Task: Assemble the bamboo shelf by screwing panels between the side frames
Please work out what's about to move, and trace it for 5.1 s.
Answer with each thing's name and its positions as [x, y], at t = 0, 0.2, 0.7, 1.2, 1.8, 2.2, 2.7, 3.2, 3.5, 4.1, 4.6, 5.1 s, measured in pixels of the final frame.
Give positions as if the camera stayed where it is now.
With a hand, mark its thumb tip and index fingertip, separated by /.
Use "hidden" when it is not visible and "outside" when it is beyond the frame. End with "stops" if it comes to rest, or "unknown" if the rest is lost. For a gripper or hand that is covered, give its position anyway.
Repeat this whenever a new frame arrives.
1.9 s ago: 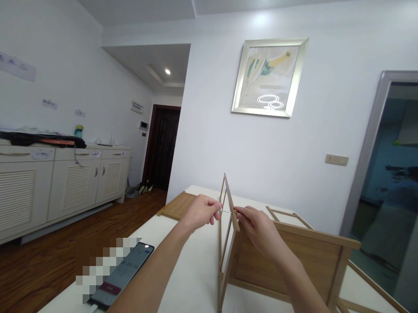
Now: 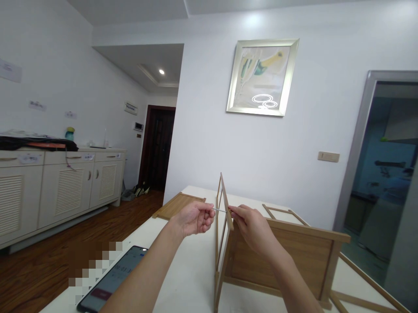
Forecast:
left hand: [213, 206]/[212, 213] [213, 210]/[212, 215] [216, 213]/[219, 219] [213, 203]/[217, 216] [215, 206]/[214, 214] stops

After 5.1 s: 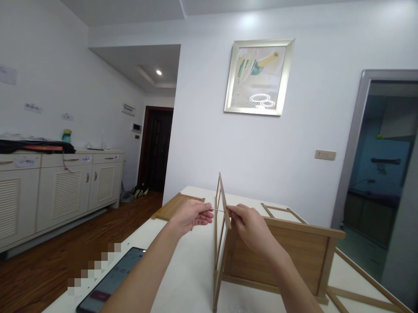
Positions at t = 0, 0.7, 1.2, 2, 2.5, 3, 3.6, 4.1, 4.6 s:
left hand: [215, 202]/[211, 211] [212, 203]/[212, 219] [215, 203]/[214, 214] [216, 204]/[215, 212] [213, 204]/[211, 216] [213, 204]/[213, 215] [211, 208]/[212, 215] [212, 207]/[212, 215] [214, 203]/[214, 213]

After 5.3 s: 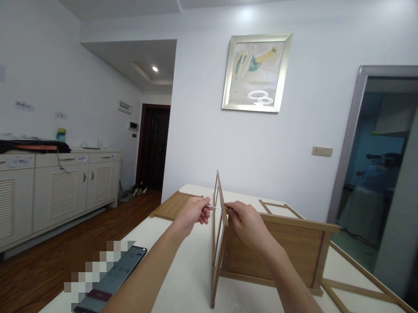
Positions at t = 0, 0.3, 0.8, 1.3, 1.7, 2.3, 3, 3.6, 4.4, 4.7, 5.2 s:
small metal hex key: [214, 208] [215, 208] [214, 208] [212, 207] [198, 245] [201, 265] [204, 266] [204, 266] [207, 266] stops
bamboo shelf panel: [275, 252] [275, 251] [274, 250] [274, 249] [273, 250] [274, 246] [274, 243] stops
left hand: [212, 196]/[211, 208] [213, 202]/[210, 210] [209, 201]/[209, 210] [202, 197]/[205, 208] [192, 235]/[196, 239] [195, 262]/[198, 260] [199, 263]/[200, 261] [199, 263]/[200, 262] [200, 263]/[202, 264] [201, 263]/[201, 264] [202, 267]/[202, 269]
right hand: [233, 207]/[222, 208] [232, 208]/[222, 206] [231, 208]/[221, 206] [229, 213]/[221, 204] [226, 253]/[218, 249] [222, 274]/[217, 270] [223, 271]/[215, 266] [221, 270]/[215, 265] [224, 271]/[217, 265] stops

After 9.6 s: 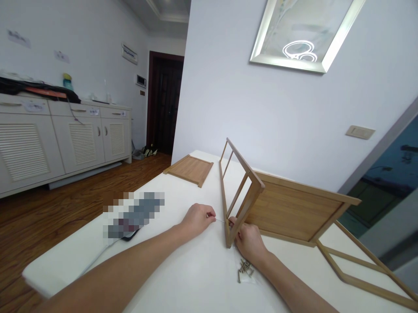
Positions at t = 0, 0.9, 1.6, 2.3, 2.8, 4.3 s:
small metal hex key: [219, 221] [219, 222] [219, 223] [215, 219] [212, 205] hidden
bamboo side frame: [237, 187] [236, 187] [235, 187] [233, 186] [231, 186] [224, 181]
bamboo shelf panel: [292, 210] [290, 209] [289, 209] [289, 210] [283, 211] [268, 209]
left hand: [214, 218]/[215, 217] [214, 218]/[212, 216] [212, 219]/[212, 218] [209, 216]/[213, 216] [210, 208]/[211, 212] [217, 220]/[215, 222]
right hand: [235, 228]/[228, 224] [234, 227]/[228, 225] [233, 226]/[228, 224] [241, 219]/[234, 220] [284, 235]/[276, 236] [308, 241]/[308, 239]

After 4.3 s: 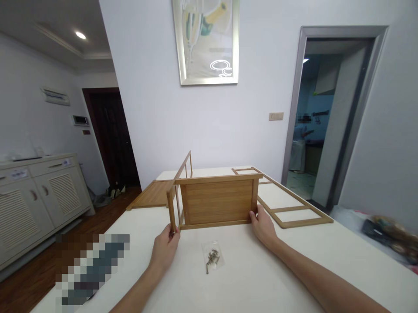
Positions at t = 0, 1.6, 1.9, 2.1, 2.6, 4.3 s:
bamboo side frame: [181, 193] [186, 186] [188, 179] stops
bamboo shelf panel: [217, 201] [223, 203] [221, 191] stops
right hand: [252, 211]/[253, 210] [256, 210]/[256, 208] [252, 204]/[252, 205] [252, 204]/[252, 206] [250, 206]/[251, 206] [230, 223]/[226, 234]

